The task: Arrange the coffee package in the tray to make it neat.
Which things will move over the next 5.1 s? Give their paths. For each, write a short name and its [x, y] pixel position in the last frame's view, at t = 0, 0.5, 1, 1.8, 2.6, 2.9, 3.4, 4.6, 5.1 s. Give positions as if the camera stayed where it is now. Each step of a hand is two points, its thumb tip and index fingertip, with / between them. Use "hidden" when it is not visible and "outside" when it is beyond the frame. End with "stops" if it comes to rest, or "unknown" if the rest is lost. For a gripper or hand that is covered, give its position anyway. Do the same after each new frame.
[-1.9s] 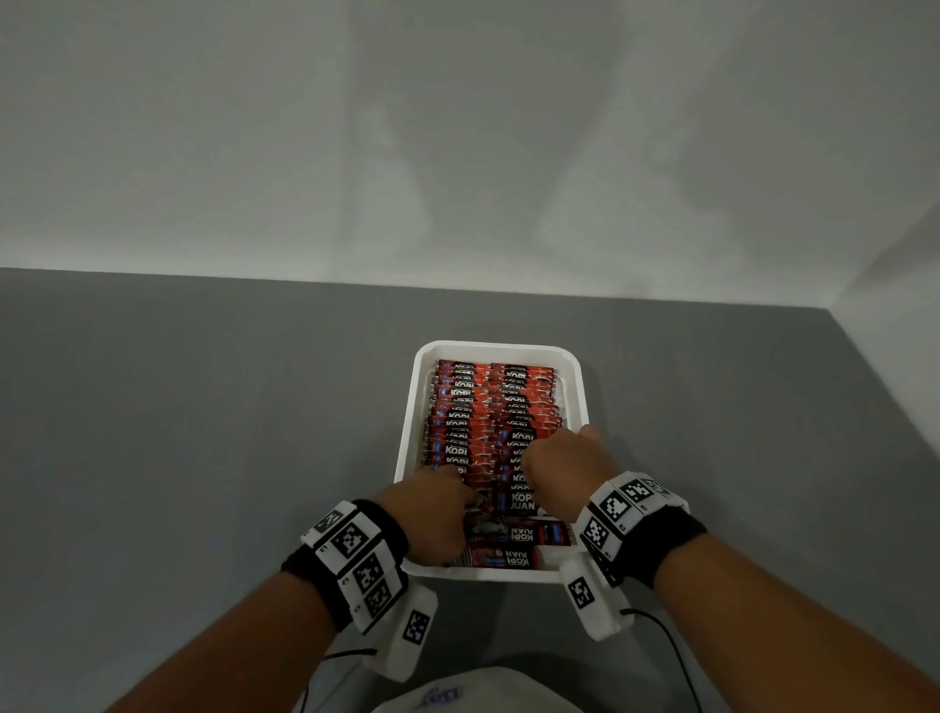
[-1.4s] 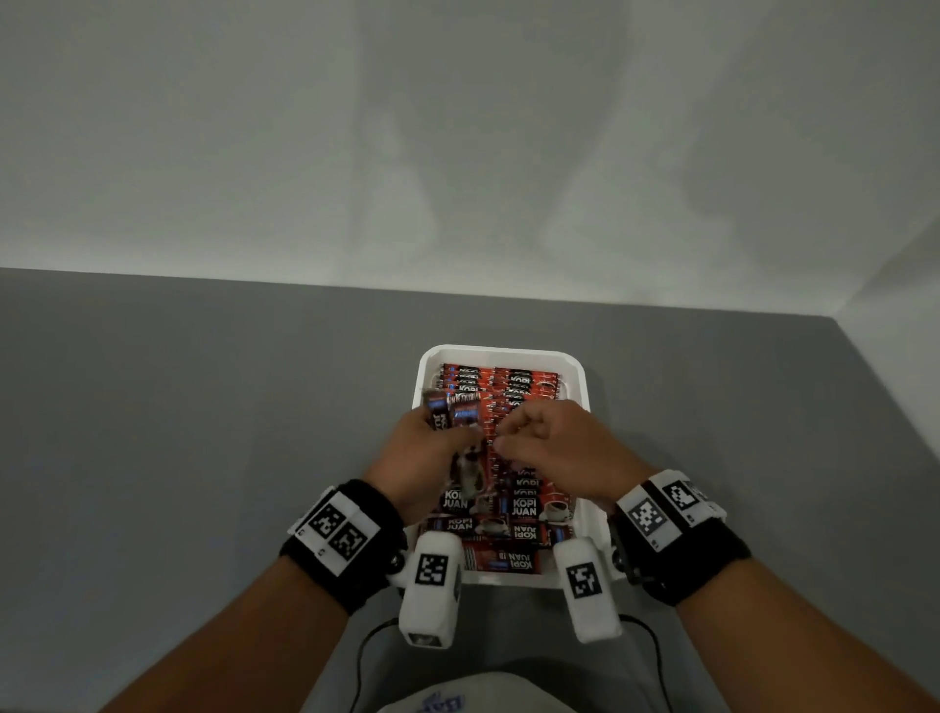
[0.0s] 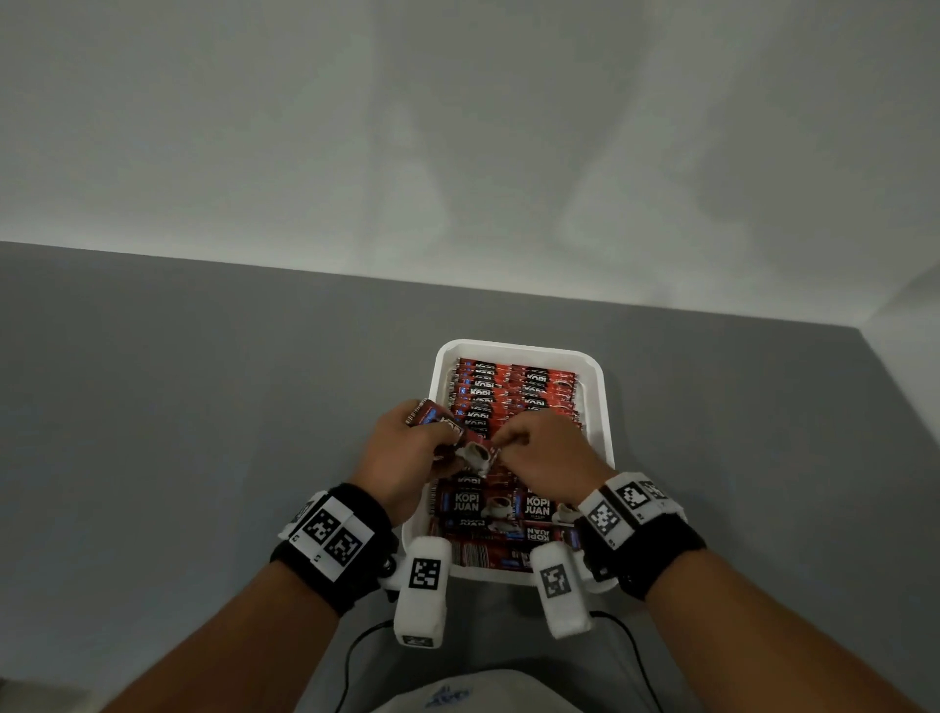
small bunch of red and black coffee sachets: [455, 438] [539, 457] [547, 531] hidden hidden hidden hidden hidden hidden
bunch of red and black coffee sachets: [533, 533] [533, 533] [526, 540] [514, 552] [494, 537] [495, 530] [500, 428] [519, 452] [517, 401]
left hand: [455, 437]/[455, 425] [505, 543]/[497, 532] [503, 591]/[502, 532] [507, 584]/[504, 532] [502, 601]/[508, 506] [519, 573]/[514, 495] [530, 418]/[540, 408] [547, 424]/[559, 423] [542, 408]/[549, 412]
right hand: [505, 448]/[487, 449] [559, 466]/[559, 466] [562, 499]/[552, 510] [504, 588]/[515, 553] [489, 557]/[487, 552] [503, 546]/[493, 541] [505, 451]/[487, 439] [504, 520]/[494, 364] [541, 386]/[534, 362]

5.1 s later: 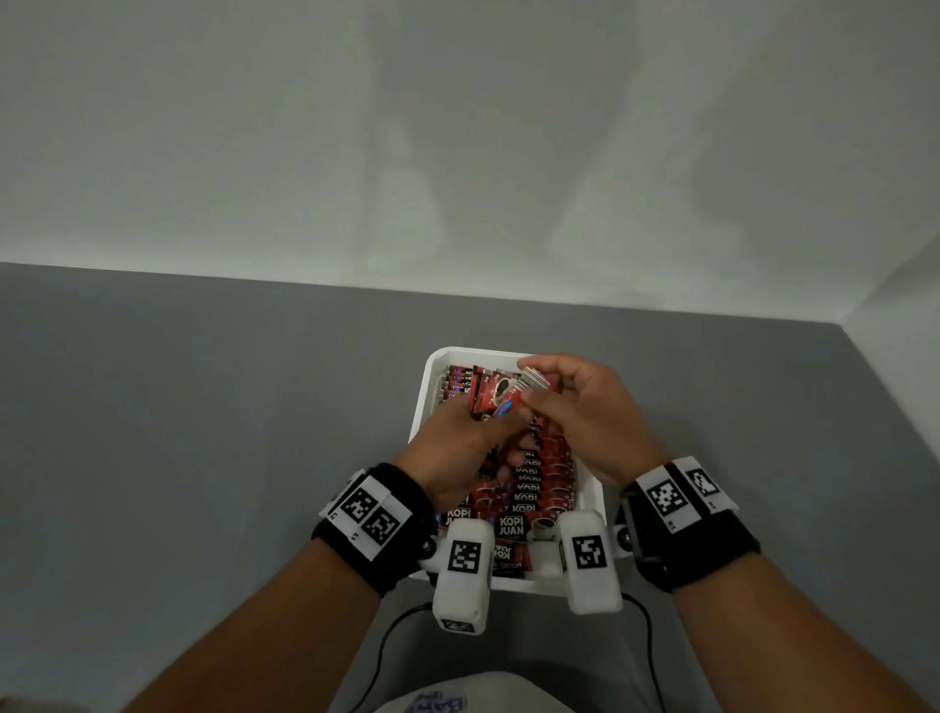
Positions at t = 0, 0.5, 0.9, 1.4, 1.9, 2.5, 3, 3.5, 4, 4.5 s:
bunch of red and black coffee sachets: [499, 404] [470, 392] [477, 389] [469, 390] [472, 403] [454, 385] [565, 388] [560, 396] [551, 388] [549, 399]
left hand: [525, 410]/[532, 415] [513, 414]/[506, 395] [516, 402]/[516, 400] [500, 420]/[503, 407] [481, 408]/[506, 404] [489, 410]/[489, 399] [489, 405]/[514, 405] [482, 402]/[468, 376] [534, 440]/[521, 419] [553, 421]/[535, 415]
right hand: [524, 389]/[517, 366] [539, 412]/[548, 402] [505, 445]/[502, 404] [534, 404]/[535, 395] [510, 425]/[502, 424] [525, 410]/[544, 399] [531, 381]/[527, 408] [513, 410]/[527, 397] [518, 389]/[513, 394] [522, 394]/[500, 398]

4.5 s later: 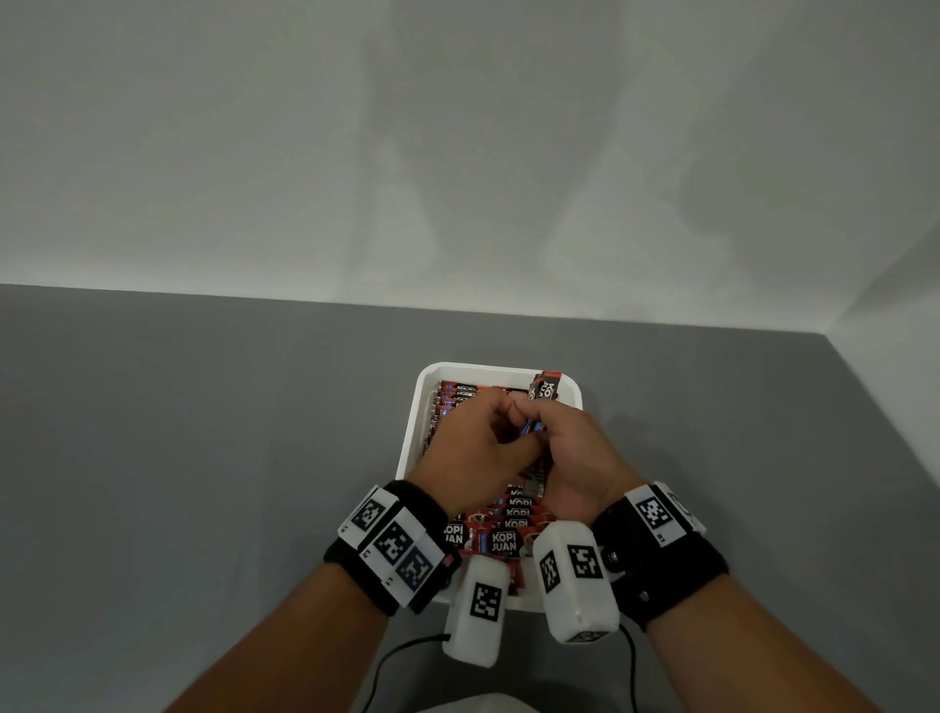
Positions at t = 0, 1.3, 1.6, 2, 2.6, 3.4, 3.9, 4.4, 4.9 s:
bunch of red and black coffee sachets: [538, 415] [477, 412] [432, 461] [452, 490] hidden hidden hidden hidden hidden
small bunch of red and black coffee sachets: hidden hidden [477, 562] [477, 562] [477, 562] [484, 563] [483, 561] [458, 455] [434, 423]
left hand: [542, 437]/[525, 430] [500, 417]/[502, 406] [449, 479]/[451, 470] [447, 498]/[457, 482] [443, 580]/[489, 543] [441, 582]/[479, 533] [443, 578]/[470, 548] [479, 454]/[491, 451] [471, 428]/[472, 432]
right hand: [511, 410]/[489, 414] [497, 445]/[500, 411] [522, 503]/[512, 484] [492, 527]/[483, 517] [526, 552]/[506, 555] [498, 565]/[504, 566] [498, 569]/[512, 574] [490, 473]/[491, 452] [515, 445]/[516, 445]

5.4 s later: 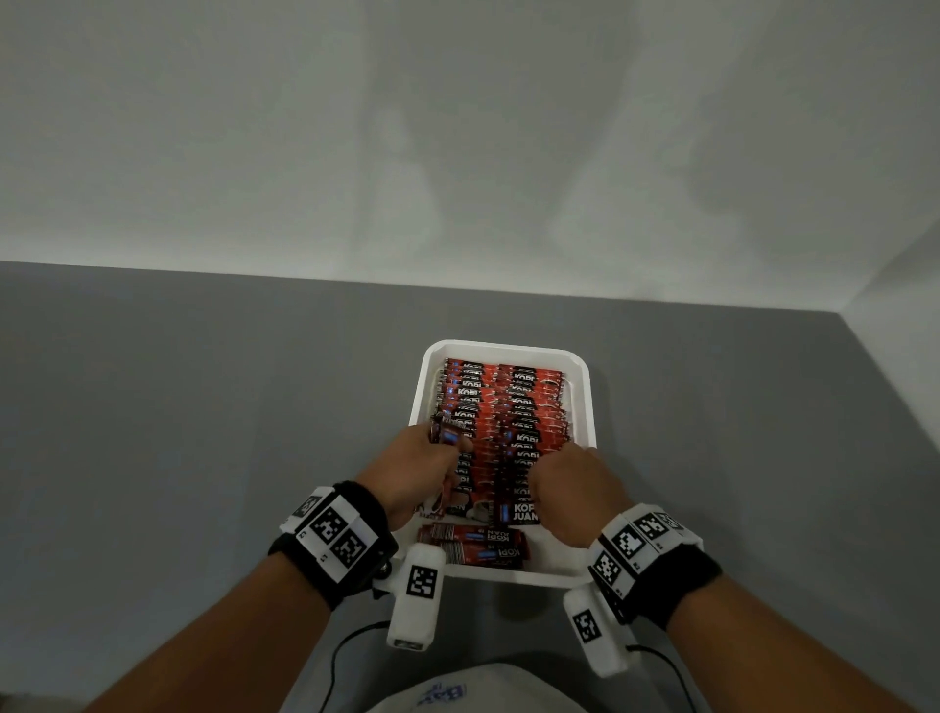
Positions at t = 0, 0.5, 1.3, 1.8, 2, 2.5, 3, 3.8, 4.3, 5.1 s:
small bunch of red and black coffee sachets: [448, 459] [455, 426] [411, 436] [488, 448] [524, 496] [521, 516] stops
stack of red and black coffee sachets: [476, 545] [476, 545] [476, 545] [476, 545] [476, 545] [491, 554] [492, 552] [494, 551] [482, 518] [427, 450]
left hand: [446, 463]/[471, 455] [489, 435]/[488, 419] [421, 439]/[433, 426] [477, 457]/[476, 443] [472, 533]/[464, 536] [492, 580]/[475, 549] [486, 599]/[480, 538] [492, 588]/[485, 555] [482, 535]/[469, 539] [438, 446]/[443, 431]
right hand: [545, 493]/[540, 500] [495, 448]/[498, 439] [471, 515]/[474, 505] [515, 456]/[508, 449] [552, 489]/[536, 496] [563, 507]/[556, 521] [515, 546]/[516, 553] [522, 542]/[514, 542] [536, 541]/[532, 554] [474, 581]/[465, 559]

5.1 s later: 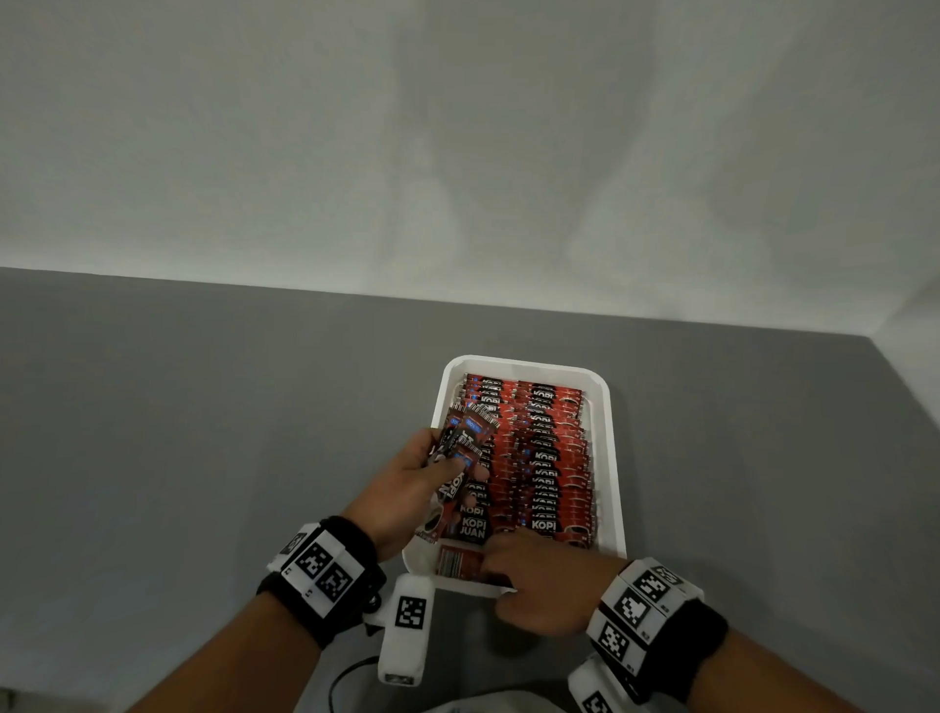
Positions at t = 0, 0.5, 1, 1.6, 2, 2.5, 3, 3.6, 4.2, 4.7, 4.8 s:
stack of red and black coffee sachets: [454, 468] [457, 459] [454, 433] [498, 432] [523, 444] [524, 459] [512, 412] [462, 385] [511, 410] [526, 402] [517, 399]
left hand: [460, 462]/[464, 447] [461, 460]/[458, 451] [469, 432]/[485, 429] [525, 412]/[552, 422] [546, 452]/[560, 442] [543, 447]/[558, 422] [542, 414]/[549, 400] [512, 406]/[494, 398] [527, 407]/[540, 399] [556, 432]/[554, 429] [543, 426]/[551, 422]
right hand: [493, 602]/[483, 578] [493, 594]/[474, 564] [522, 481]/[523, 456] [506, 466]/[518, 425] [511, 525]/[499, 365] [508, 522]/[486, 385] [543, 388]/[538, 378] [568, 420]/[575, 394] [553, 380]/[555, 396] [538, 377]/[536, 392] [562, 388]/[567, 389]

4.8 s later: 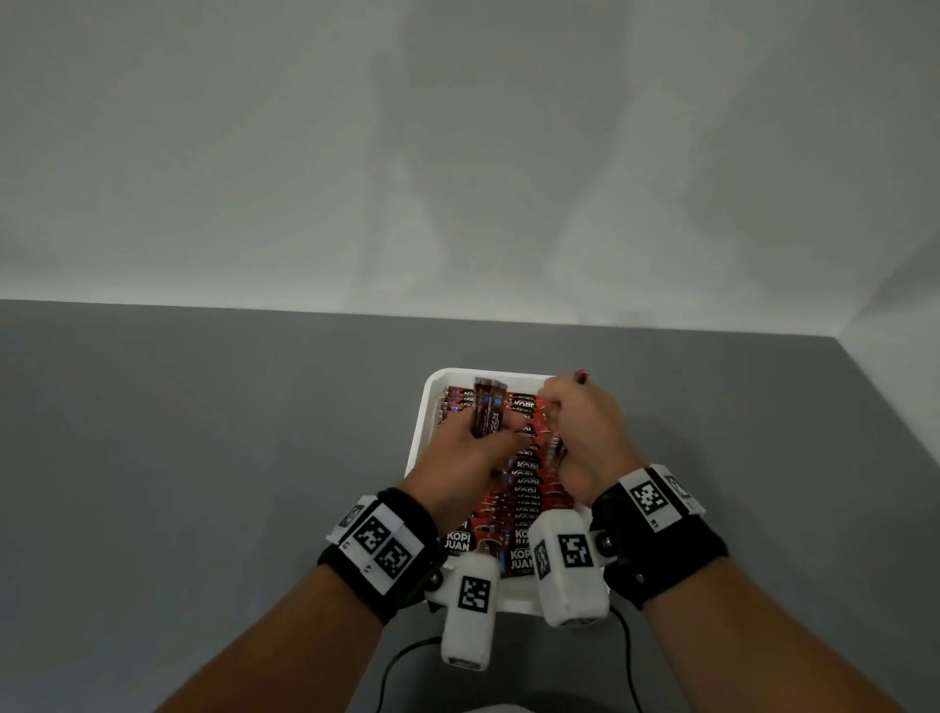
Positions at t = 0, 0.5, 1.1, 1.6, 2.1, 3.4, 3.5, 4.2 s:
stack of red and black coffee sachets: [489, 412] [479, 421] [493, 429] [492, 417] [549, 408] [504, 432] [508, 432] [491, 419]
left hand: [520, 437]/[527, 433] [514, 433]/[517, 424] [508, 428]/[533, 429] [522, 428]/[518, 437] [505, 444]/[508, 425] [512, 406]/[506, 405] [517, 412]/[523, 407] [516, 416]/[525, 404]
right hand: [537, 399]/[541, 399] [543, 404]/[544, 411] [536, 393]/[534, 399] [515, 387]/[519, 402] [507, 404]/[496, 407] [474, 514]/[500, 364] [477, 503]/[496, 360] [505, 431]/[516, 386]

